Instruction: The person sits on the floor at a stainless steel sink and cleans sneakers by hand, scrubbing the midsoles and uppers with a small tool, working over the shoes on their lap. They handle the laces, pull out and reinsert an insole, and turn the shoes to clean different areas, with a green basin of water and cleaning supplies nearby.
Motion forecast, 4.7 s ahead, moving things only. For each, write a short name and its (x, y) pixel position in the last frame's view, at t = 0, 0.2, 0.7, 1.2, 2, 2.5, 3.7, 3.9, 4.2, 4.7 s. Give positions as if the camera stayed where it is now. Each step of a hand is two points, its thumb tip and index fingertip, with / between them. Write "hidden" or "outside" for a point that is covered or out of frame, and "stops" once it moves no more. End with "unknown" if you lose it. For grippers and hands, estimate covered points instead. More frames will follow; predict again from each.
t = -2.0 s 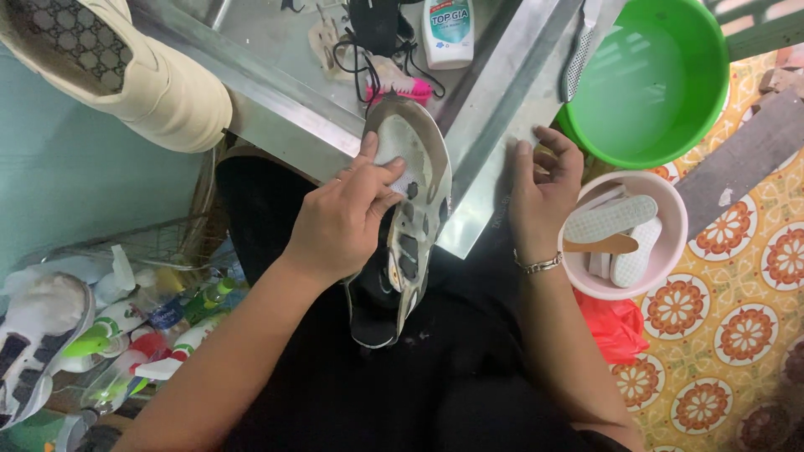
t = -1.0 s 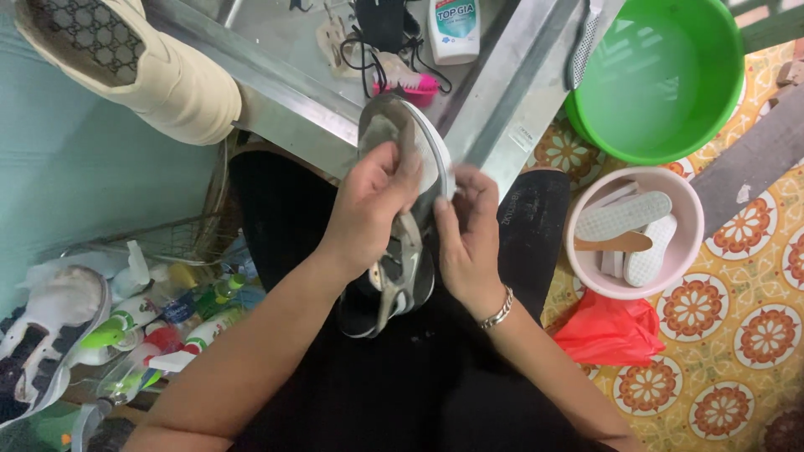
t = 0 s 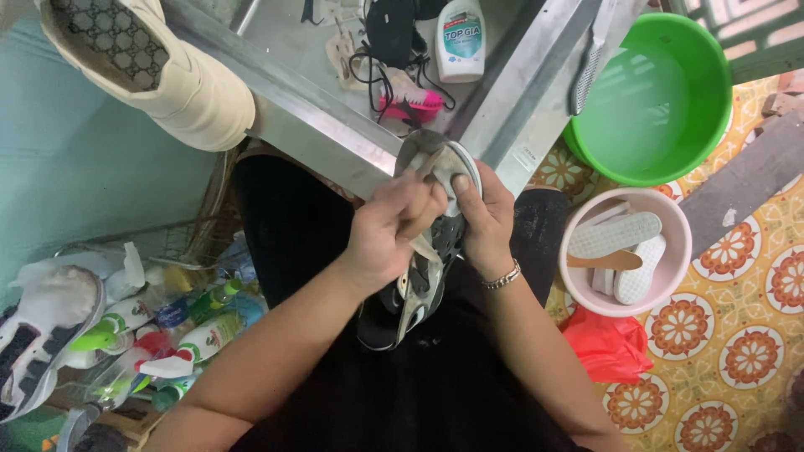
grey, white and black sneaker: (421, 239) (422, 235) (417, 227) (417, 233) (414, 228) (385, 225) (405, 179) stops
small razor blade: (525, 158) (525, 158) (525, 158) (525, 158) (536, 165) (543, 169) (428, 123) stops
left hand: (399, 175)/(398, 221) (448, 183)/(442, 203) (452, 167)/(432, 160) (430, 177)/(402, 191) (440, 234)/(410, 186) (401, 174)/(348, 126) (422, 151)/(406, 115) (423, 151)/(408, 118) stops
right hand: (461, 181)/(452, 161) (467, 179)/(454, 157) (457, 201)/(449, 156) (459, 201)/(457, 150) (523, 178)/(539, 174) (529, 166)/(553, 150) (437, 132)/(447, 109) (437, 132)/(445, 110) (434, 126)/(433, 104) (436, 129)/(438, 111)

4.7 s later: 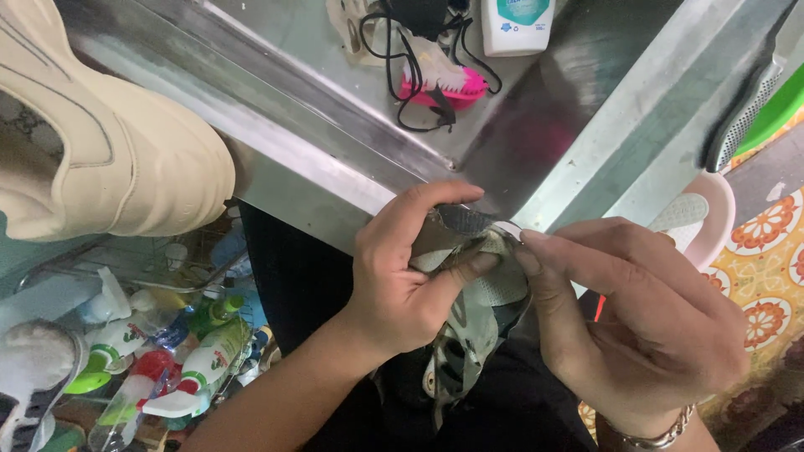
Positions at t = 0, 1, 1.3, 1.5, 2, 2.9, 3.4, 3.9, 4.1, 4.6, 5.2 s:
grey, white and black sneaker: (467, 305) (467, 306) (469, 307) (469, 305) (472, 303) (473, 300) (471, 298) (472, 299) (476, 298) (486, 313) (526, 353)
small razor blade: (515, 242) (520, 250) (524, 252) (524, 255) (527, 262) (530, 265) (532, 267) (532, 272) (536, 276) (562, 250) (587, 223)
left hand: (496, 252)/(472, 201) (499, 252)/(477, 206) (499, 251)/(477, 205) (498, 248)/(475, 205) (496, 248)/(474, 199) (494, 245)/(471, 200) (496, 245)/(471, 199) (492, 241)/(469, 198) (497, 243)/(472, 197) (502, 250)/(472, 188) (549, 290)/(547, 285)
right hand: (530, 240)/(544, 227) (536, 254)/(551, 238) (542, 254)/(554, 241) (543, 250)/(554, 245) (546, 257)/(556, 253) (543, 257)/(559, 257) (545, 264)/(555, 260) (545, 264)/(556, 264) (550, 274)/(561, 270) (606, 269)/(591, 268) (588, 226)/(601, 219)

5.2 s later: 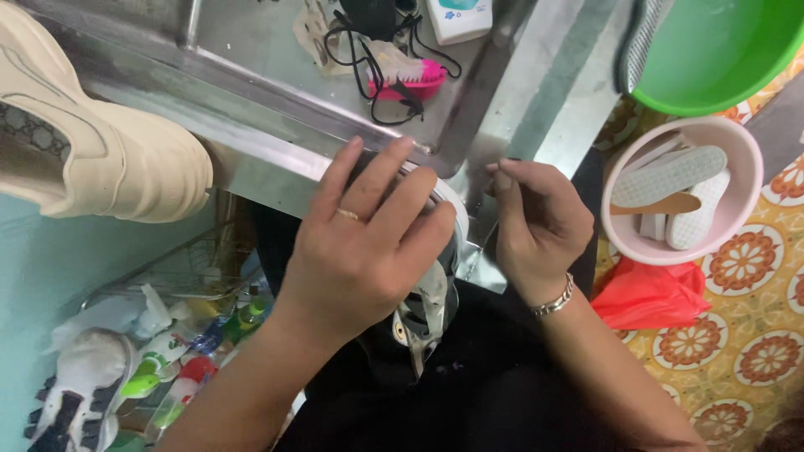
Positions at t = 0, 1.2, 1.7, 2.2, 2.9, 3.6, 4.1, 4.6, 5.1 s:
grey, white and black sneaker: (421, 270) (431, 266) (430, 269) (423, 267) (422, 285) (430, 387) (452, 393) (485, 350) (496, 332)
small razor blade: (491, 171) (538, 175) (551, 165) (564, 190) (564, 190) hidden hidden (568, 409) (559, 403)
left hand: (433, 215)/(430, 210) (453, 262)/(452, 263) (458, 262)/(446, 252) (462, 253)/(444, 249) (415, 403)/(404, 371) outside/(444, 405) outside/(487, 417) (542, 435)/(530, 394) (554, 431)/(539, 396)
right hand: (502, 177)/(506, 166) (532, 180)/(561, 153) (549, 169)/(561, 162) (518, 265)/(540, 246) (420, 351)/(432, 310) (558, 139)/(616, 108) (634, 228)/(657, 211) (578, 388)/(598, 386) (558, 384)/(581, 387)

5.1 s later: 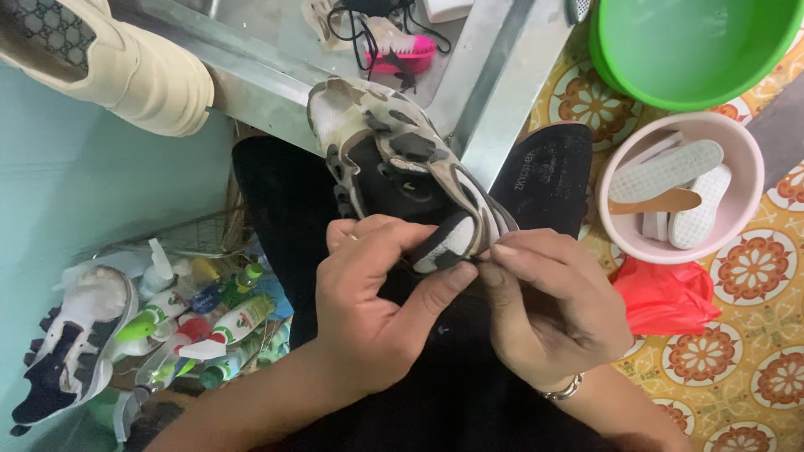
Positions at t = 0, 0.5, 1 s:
right hand: (489, 254)/(505, 245) (493, 250)/(511, 241) (496, 238)/(513, 235)

